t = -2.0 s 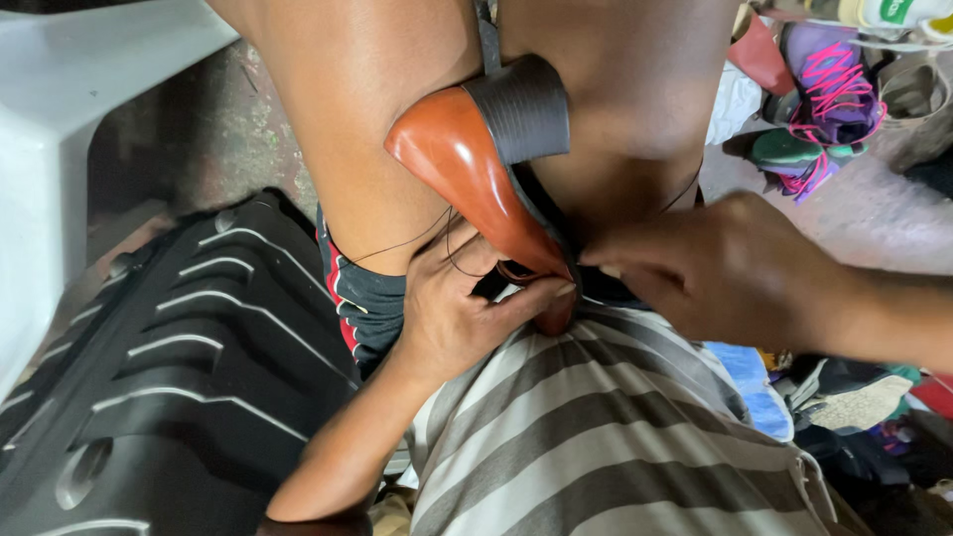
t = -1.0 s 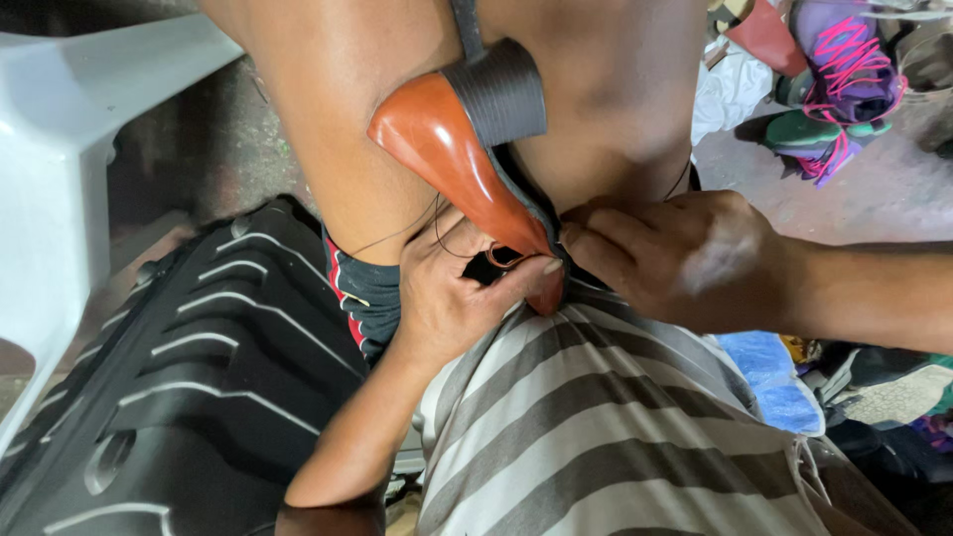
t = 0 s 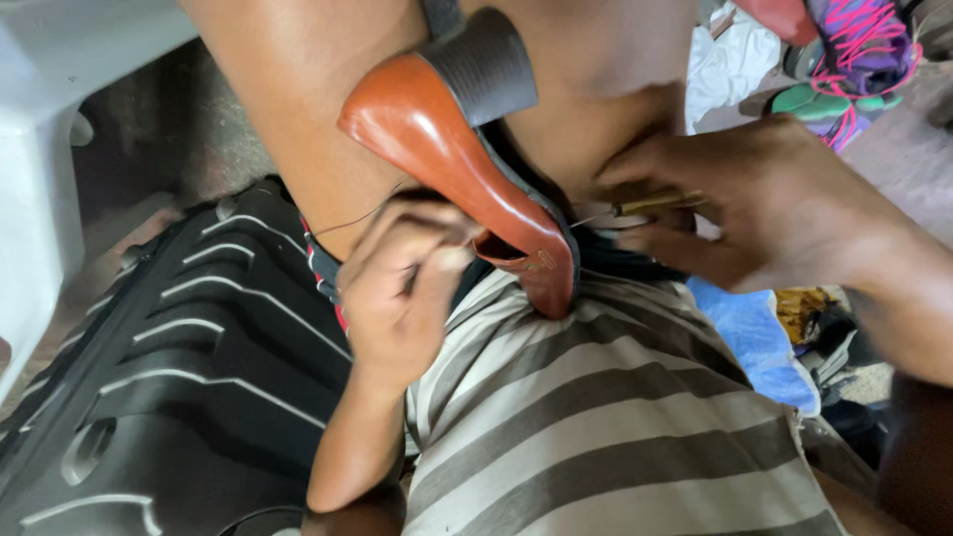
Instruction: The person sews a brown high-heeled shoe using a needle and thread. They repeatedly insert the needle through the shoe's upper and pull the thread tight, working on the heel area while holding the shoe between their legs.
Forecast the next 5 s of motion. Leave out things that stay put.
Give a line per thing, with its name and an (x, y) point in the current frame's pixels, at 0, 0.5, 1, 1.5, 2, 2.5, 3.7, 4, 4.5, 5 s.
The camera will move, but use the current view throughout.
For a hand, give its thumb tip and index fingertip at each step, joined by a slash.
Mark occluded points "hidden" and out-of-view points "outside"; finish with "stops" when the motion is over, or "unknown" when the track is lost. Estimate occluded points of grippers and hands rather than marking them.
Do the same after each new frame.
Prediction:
brown high-heeled shoe: (465, 173) (465, 173) (465, 173) (465, 173) (466, 180) (455, 184) (451, 185) (446, 178) (456, 173) (445, 182)
wooden-handled sewing awl: (643, 204) (636, 187) (621, 208) (648, 218) (637, 223) (628, 224) hidden hidden hidden hidden
thin dark thread: (365, 216) (299, 287) (420, 254) (441, 270) (499, 268) (498, 272) (504, 268) (500, 258) (340, 233) (596, 211)
left hand: (465, 248)/(459, 249) (140, 296)/(197, 302) (368, 277)/(356, 251) (366, 300)/(381, 302) (479, 233)/(487, 205) (500, 244)/(518, 227) (516, 250)/(512, 238) (505, 242)/(501, 234) (527, 266)/(518, 233) (488, 238)/(467, 215)
right hand: (639, 243)/(618, 187) (705, 191)/(696, 180) (617, 233)/(610, 188) (635, 234)/(603, 215) (608, 236)/(595, 221) (602, 232)/(590, 221) (599, 254)/(595, 204) (576, 244)/(620, 209) (588, 240)/(666, 192) (650, 177)/(723, 167)

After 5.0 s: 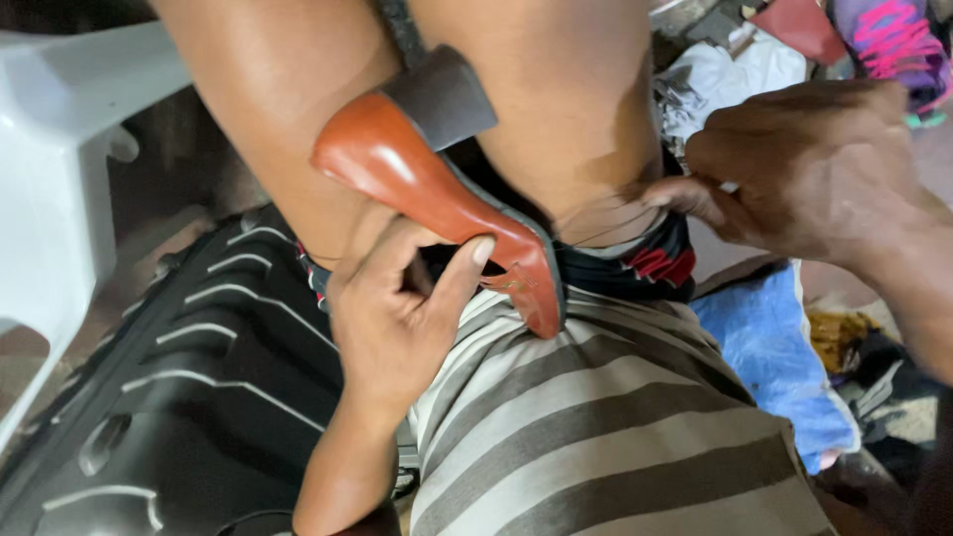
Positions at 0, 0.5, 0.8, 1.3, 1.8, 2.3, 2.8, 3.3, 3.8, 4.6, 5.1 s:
brown high-heeled shoe: (439, 197) (436, 184) (441, 201) (441, 202) (436, 199) (454, 197) (437, 190) (440, 182) (442, 184) (469, 194) (477, 180)
wooden-handled sewing awl: hidden (664, 213) (671, 246) (682, 296) (699, 233) (649, 233) (646, 245) (647, 236) (639, 216) (627, 236) (626, 231)
thin dark thread: (596, 223) (608, 212) (596, 295) (588, 320) (594, 232) (576, 226) (592, 234) (589, 228) (598, 226) (371, 205) (425, 257)
left hand: (481, 250)/(460, 228) (603, 259)/(586, 199) (420, 246)/(418, 223) (472, 249)/(427, 275) (461, 245)/(415, 289) (528, 271)/(464, 234) (579, 243)/(565, 201) (580, 235)/(577, 212) (571, 255)/(576, 233) (402, 222)/(338, 195) (399, 267)/(334, 308)
right hand: (649, 190)/(725, 180) (635, 229)/(699, 203) (639, 322)/(646, 330) (652, 301)/(651, 299) (662, 247)/(644, 251) (634, 240)/(601, 253) (644, 250)/(606, 262) (652, 252)/(587, 229) (637, 233)/(595, 216) (552, 298)/(588, 178) (551, 284)/(575, 164)

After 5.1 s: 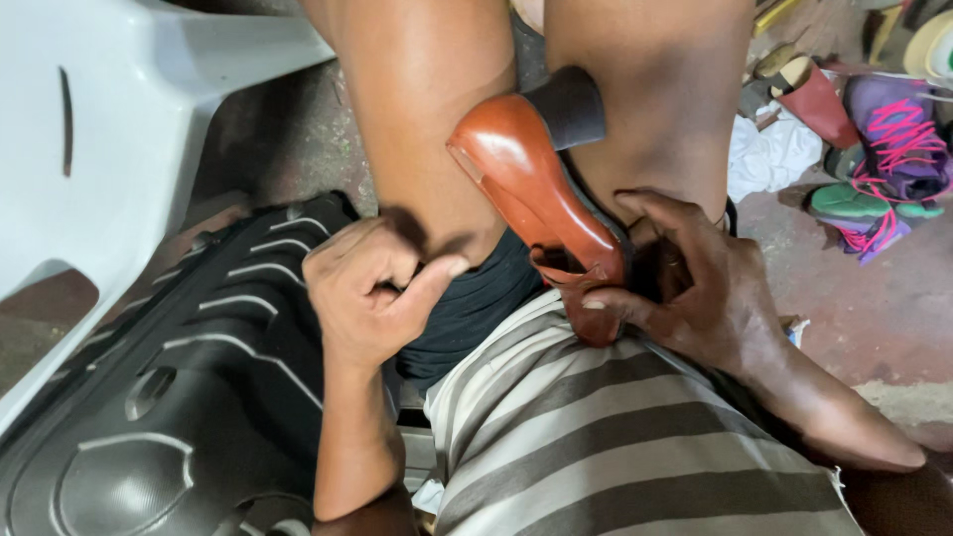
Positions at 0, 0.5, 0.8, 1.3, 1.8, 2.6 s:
brown high-heeled shoe: (542, 197) (535, 200) (539, 205) (538, 206) (518, 203) (555, 206)
wooden-handled sewing awl: (670, 265) (650, 260) (649, 262) (654, 266) (629, 263) (654, 249)
thin dark thread: (484, 256) (417, 239) (402, 286) (399, 240) (541, 278) (443, 277)
left hand: (460, 260)/(392, 287) (185, 185)/(185, 251) (142, 171)/(152, 236) (555, 258)/(545, 237) (532, 262)/(486, 302) (293, 294)/(340, 270)
right hand: (590, 303)/(633, 198) (584, 293)/(612, 215) (591, 289)/(618, 214) (582, 308)/(607, 214) (572, 300)/(590, 221) (601, 299)/(623, 210)

